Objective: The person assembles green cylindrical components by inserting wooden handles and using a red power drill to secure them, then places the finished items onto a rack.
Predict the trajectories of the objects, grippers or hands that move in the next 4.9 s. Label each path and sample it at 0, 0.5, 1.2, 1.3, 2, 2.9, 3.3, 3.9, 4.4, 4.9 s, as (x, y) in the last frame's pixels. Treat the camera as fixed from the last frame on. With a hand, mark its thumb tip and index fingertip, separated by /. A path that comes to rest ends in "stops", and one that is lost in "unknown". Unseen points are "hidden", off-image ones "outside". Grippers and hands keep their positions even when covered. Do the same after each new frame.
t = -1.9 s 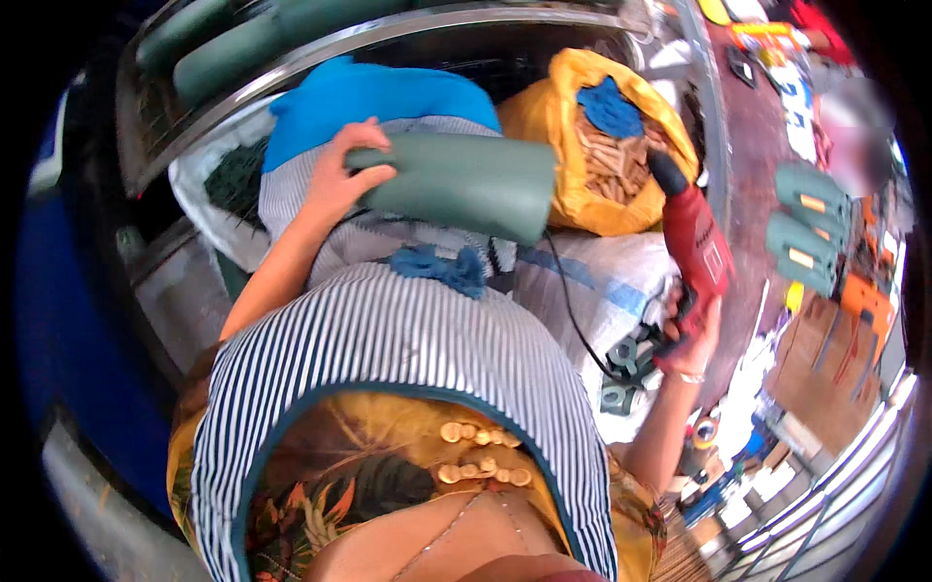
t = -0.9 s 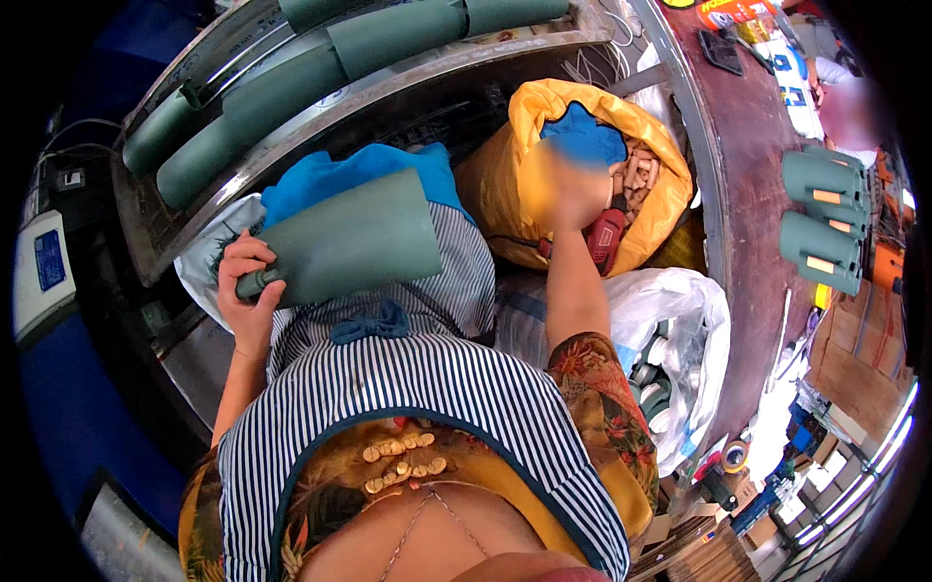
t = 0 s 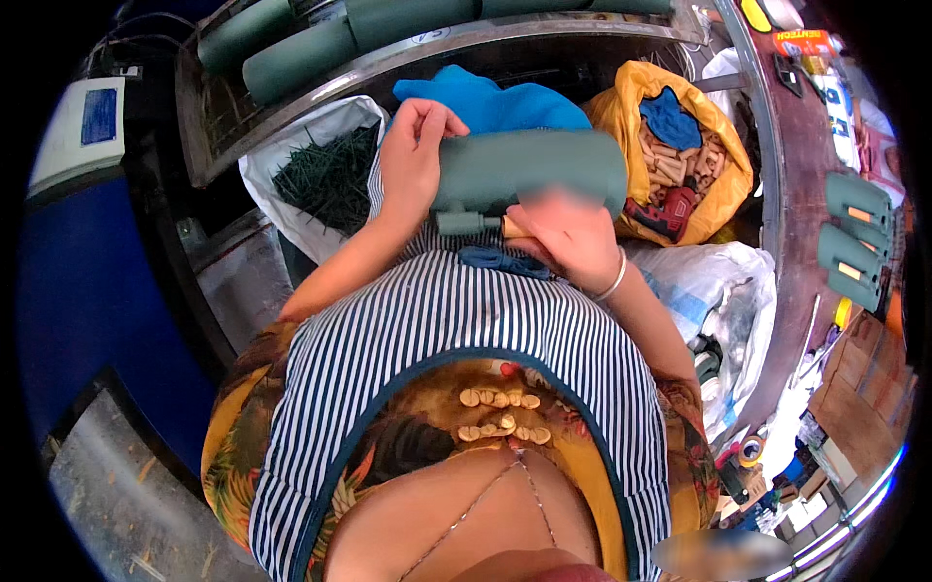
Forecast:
green plastic jug body: (521, 170) (540, 165) (527, 168) (559, 172) (607, 104) (599, 87) (591, 59) (655, 85) (539, 132) (536, 143)
wooden handle: (515, 227) (481, 214) (506, 151) (512, 152) (526, 116) (535, 115) (516, 100) (558, 118) (499, 84) (487, 104)
green and white lid: hidden hidden hidden hidden (696, 277) (671, 168) (656, 145) (633, 206) hidden hidden
left hand: (441, 107)/(450, 118) (410, 108)/(434, 133) (452, 96)/(468, 105) (474, 133)/(478, 118) (546, 130)/(551, 136) (576, 129)/(589, 138) (561, 120)/(572, 124) (582, 156)/(592, 123) (464, 92)/(484, 69) (444, 109)/(449, 81)
right hand: (516, 246)/(516, 212) (474, 234)/(484, 206) (608, 178)/(622, 164) (649, 206)/(659, 195) (681, 299)/(722, 288) (662, 194)/(706, 146) (623, 163)/(677, 150) (664, 205)/(620, 189) (576, 450)/(571, 450) (701, 409)/(711, 409)

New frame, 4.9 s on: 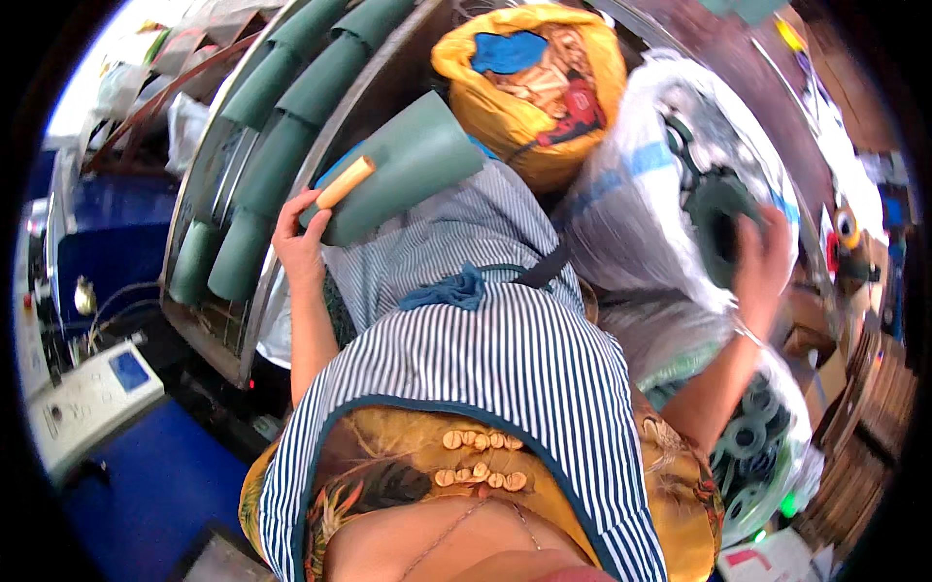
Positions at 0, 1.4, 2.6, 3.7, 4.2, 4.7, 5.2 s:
green plastic jug body: (400, 172) (387, 213) (373, 195) (403, 95) outside outside outside
wooden handle: (345, 182) (330, 143) (325, 169) hidden outside outside outside
green base ring: (724, 226) (468, 159) (434, 117) (380, 78) hidden hidden hidden
left hand: (323, 210)/(310, 192) (299, 175)/(319, 176) (312, 202)/(334, 197) (441, 127)/(463, 93) (358, 242)/(342, 214) (358, 371)/(347, 374) (401, 408)/(401, 414)
right hand: (738, 224)/(749, 215) (511, 257)/(465, 205) (465, 145)/(419, 108) (466, 139)/(463, 128) outside outside outside

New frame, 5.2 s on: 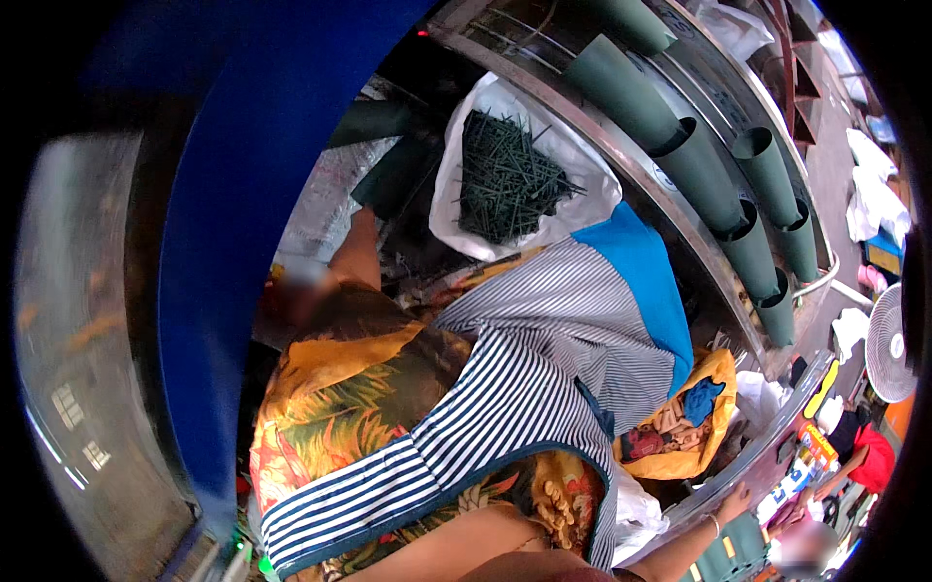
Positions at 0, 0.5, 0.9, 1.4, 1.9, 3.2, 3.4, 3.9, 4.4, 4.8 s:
green plastic jug body: (390, 178) (392, 181) (437, 161) (565, 198) (541, 177) (705, 98) stops
green plastic jug body: (633, 20) (633, 20) (633, 20) (633, 20) (633, 20) (582, 8) (581, 11) outside (526, 58) (556, 74)
left hand: (380, 213)/(372, 209) (355, 200)/(358, 194) (362, 170)/(378, 162) (483, 153)/(507, 159) (490, 130)/(509, 139) (645, 52)/(646, 48) (629, 50)/(636, 45) outside (567, 63)/(562, 37) (609, 51)/(594, 9)
right hand: (742, 483)/(748, 490) (779, 392)/(790, 380) (546, 275)/(562, 221) (563, 251)/(602, 220) (549, 279)/(580, 230) (625, 345)/(632, 343) (624, 342)/(631, 340) (627, 341)/(635, 336) (621, 352)/(627, 348) (623, 358)/(635, 353)

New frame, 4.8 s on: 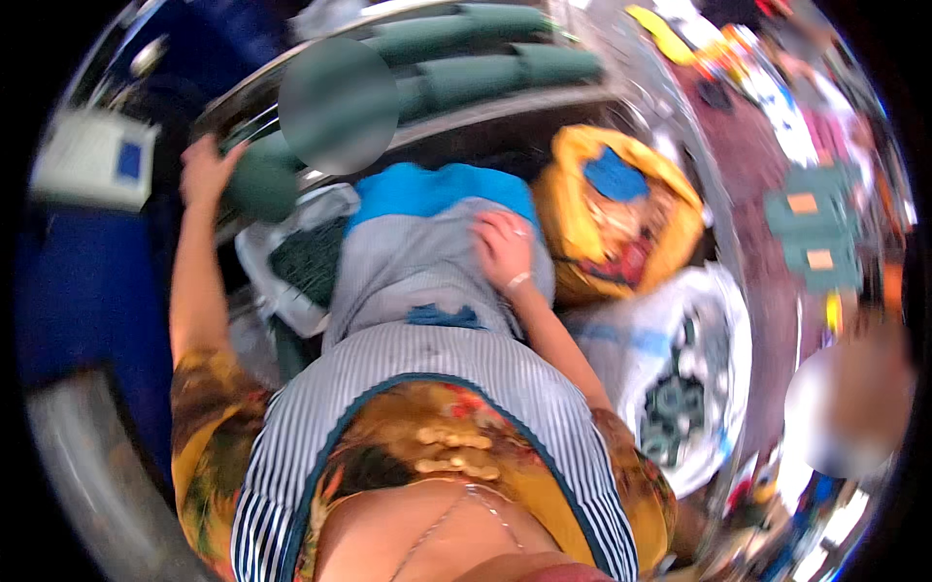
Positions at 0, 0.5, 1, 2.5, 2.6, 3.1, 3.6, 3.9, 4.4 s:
green plastic jug body: (259, 180) (275, 160) (288, 144) (554, 203) (639, 214) (503, 172) (513, 183) (515, 185) (456, 214)
blue cloth: (616, 175) (621, 188) (650, 195) (558, 139) (551, 132) (630, 184) (615, 187) stops
left hand: (247, 140)/(221, 134) (231, 152)/(224, 139) (236, 152)/(227, 135) (394, 134)/(411, 151) (399, 132)/(409, 143) (389, 203)/(383, 187) (402, 219)/(407, 200) (408, 217)/(411, 201) (419, 226)/(417, 211)
right hand: (484, 242)/(483, 229) (601, 177)/(603, 183) (669, 204)/(662, 191) (555, 150)/(564, 106) (545, 158)/(551, 121) (655, 183)/(650, 179) (624, 280)/(615, 279) (638, 278)/(628, 272) (650, 316)/(624, 301)

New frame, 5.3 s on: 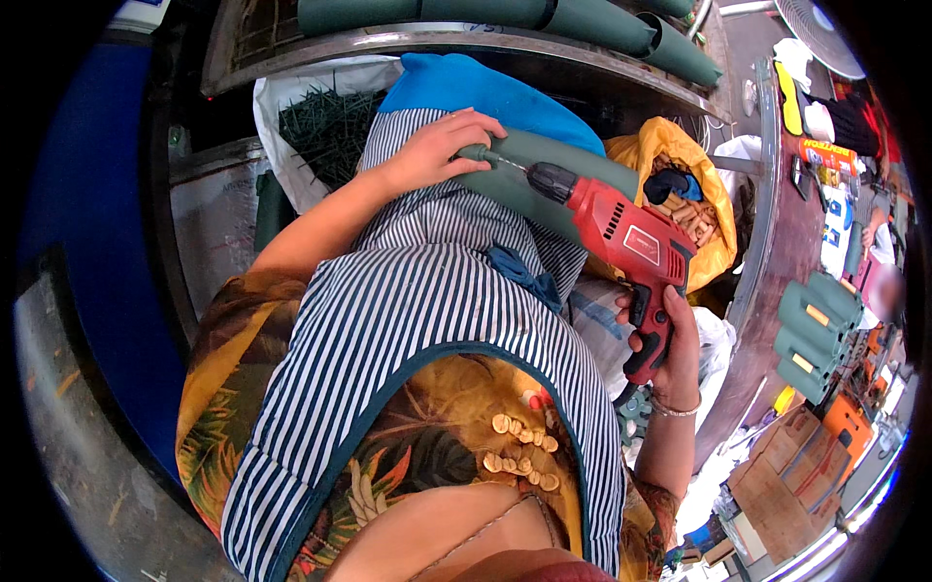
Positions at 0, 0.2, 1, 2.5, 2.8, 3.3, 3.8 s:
red power drill: (633, 243) (629, 240) (638, 254) (633, 229) (623, 223) (639, 276) (685, 269)
green plastic jug body: (550, 182) (548, 181) (559, 178) (555, 181) (558, 183) (552, 206) (514, 149)
left hand: (482, 169)/(481, 148) (483, 173)/(482, 152) (497, 180)/(498, 157) (488, 181)/(494, 173) (491, 182)/(497, 172) (486, 179)/(497, 165) (440, 124)/(446, 107)
right hand: (673, 285)/(641, 275) (671, 272)/(632, 273) (681, 296)/(645, 296) (680, 266)/(648, 268) (673, 261)/(640, 264) (680, 327)/(648, 308) (668, 276)/(666, 260)

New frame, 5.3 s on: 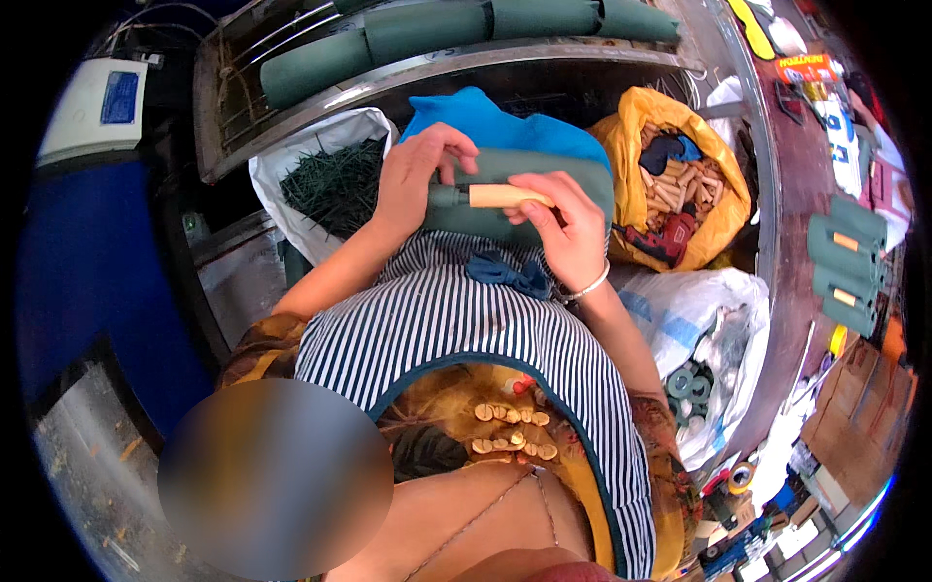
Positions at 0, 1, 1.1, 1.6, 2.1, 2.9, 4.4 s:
green plastic jug body: (521, 192) (508, 185) (504, 180) (567, 92) (597, 85) (592, 68) (516, 152)
wooden handle: (507, 196) (456, 154) (449, 147) (485, 107) (537, 119) (541, 98) (469, 102)
green and white lid: hidden (701, 315) (699, 307) (722, 317) (678, 158) (684, 144) hidden
left hand: (435, 131)/(467, 150) (430, 173)/(436, 136) (425, 165)/(430, 132) (488, 136)/(498, 132) (588, 122)/(604, 135) (590, 108)/(607, 120) (442, 110)/(463, 88)
right hand: (524, 200)/(517, 179) (702, 319)/(712, 321) (699, 314)/(713, 317) (718, 332)/(739, 326) (664, 196)/(714, 147) (702, 177)/(686, 127) (587, 511)/(584, 501)

